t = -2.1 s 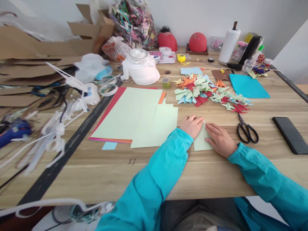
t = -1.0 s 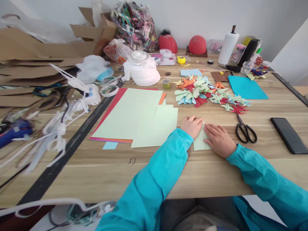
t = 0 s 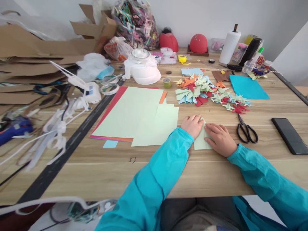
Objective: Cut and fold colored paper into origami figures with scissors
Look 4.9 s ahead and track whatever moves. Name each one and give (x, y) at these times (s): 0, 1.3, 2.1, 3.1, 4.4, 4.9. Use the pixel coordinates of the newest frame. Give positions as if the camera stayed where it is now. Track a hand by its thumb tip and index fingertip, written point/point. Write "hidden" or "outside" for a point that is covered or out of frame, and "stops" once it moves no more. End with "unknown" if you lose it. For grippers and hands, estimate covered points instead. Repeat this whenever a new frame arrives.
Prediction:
folded light green paper: (202, 139) (203, 140) (205, 139) (204, 132) (202, 130) (202, 126)
left hand: (200, 123)/(203, 120) (205, 128)/(205, 122) (206, 129)/(206, 122) (203, 123)/(203, 117) (205, 122)/(203, 114) (202, 121)/(201, 120)
right hand: (206, 138)/(203, 129) (206, 138)/(203, 129) (206, 141)/(204, 129) (205, 136)/(207, 123) (198, 131)/(201, 122) (197, 129)/(200, 117)

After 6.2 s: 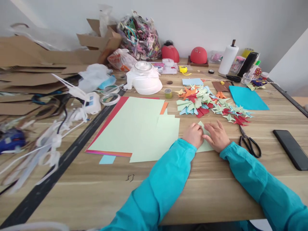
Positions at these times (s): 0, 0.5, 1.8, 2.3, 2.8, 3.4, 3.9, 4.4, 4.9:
left hand: (203, 134)/(202, 134) (204, 130)/(204, 124) (207, 142)/(207, 136) (206, 139)/(207, 135) (206, 139)/(207, 134) (197, 132)/(195, 127) (196, 131)/(196, 123) (203, 135)/(204, 129) (198, 135)/(203, 131)
right hand: (202, 136)/(202, 126) (201, 140)/(202, 130) (213, 132)/(211, 133) (216, 147)/(211, 143) (211, 130)/(207, 129) (206, 130)/(199, 127) (203, 133)/(198, 129) (204, 129)/(199, 126) (205, 128)/(201, 127)

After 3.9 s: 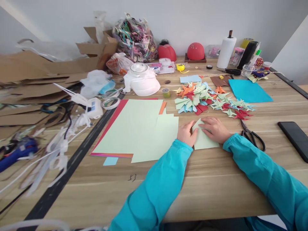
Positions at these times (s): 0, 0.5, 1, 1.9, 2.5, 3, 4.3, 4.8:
folded light green paper: (203, 137) (206, 138) stops
left hand: (196, 128)/(195, 121) (203, 132)/(203, 126) (199, 132)/(203, 128) (204, 137)/(207, 132) (204, 138)/(208, 133) (201, 135)/(204, 132) (206, 137)/(206, 135) (204, 133)/(204, 128)
right hand: (203, 129)/(198, 126) (204, 125)/(199, 123) (205, 124)/(201, 124) (205, 124)/(200, 120) stops

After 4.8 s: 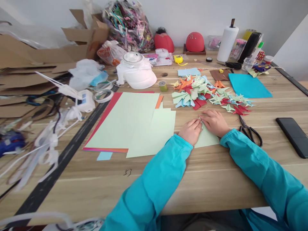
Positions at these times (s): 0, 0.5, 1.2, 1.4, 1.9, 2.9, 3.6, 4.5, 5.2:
left hand: (202, 128)/(202, 123) (202, 129)/(202, 121) (201, 129)/(202, 121) (202, 129)/(202, 122) (201, 128)/(202, 122) (201, 128)/(202, 121) (201, 128)/(202, 121) (201, 130)/(201, 122) (202, 140)/(200, 129)

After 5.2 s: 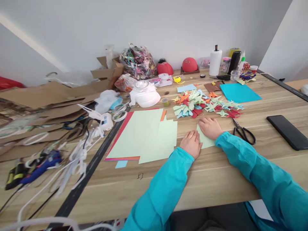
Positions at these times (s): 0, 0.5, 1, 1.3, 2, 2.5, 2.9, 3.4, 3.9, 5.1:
folded light green paper: (205, 138) (202, 138) (203, 137) (205, 139) (200, 145) (199, 144) (200, 142) (201, 139) (200, 140) (201, 147)
left hand: (201, 143)/(199, 134) (200, 152)/(196, 154) (199, 132)/(196, 125) (204, 131)/(201, 130) (205, 133)/(198, 138) (204, 134)/(201, 138) (204, 135)/(201, 138) (198, 124)/(198, 132) (195, 121)/(191, 131) (200, 125)/(197, 131)
right hand: (200, 126)/(199, 125) (200, 125)/(199, 125) (201, 124)/(200, 118) (199, 123)/(202, 128) (196, 126)/(204, 130) (198, 121)/(204, 128) (198, 122)/(204, 128) (196, 128)/(204, 131) (194, 132)/(204, 135) (196, 136)/(208, 135)

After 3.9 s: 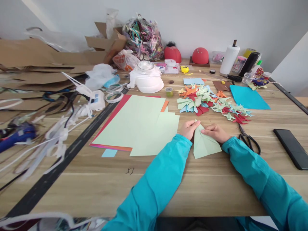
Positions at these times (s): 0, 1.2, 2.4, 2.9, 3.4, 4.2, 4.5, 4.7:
folded light green paper: (204, 142) (204, 150) (206, 149) (214, 137) (207, 115) (198, 110) (190, 107) (190, 107)
left hand: (202, 121)/(195, 130) (207, 126)/(201, 131) (205, 133)/(203, 137) (201, 133)/(201, 136) (206, 130)/(206, 127) (205, 123)/(206, 124) (201, 119)/(202, 120) (201, 118)/(201, 119)
right hand: (200, 133)/(209, 137) (201, 137)/(213, 138) (208, 120)/(213, 130) unknown

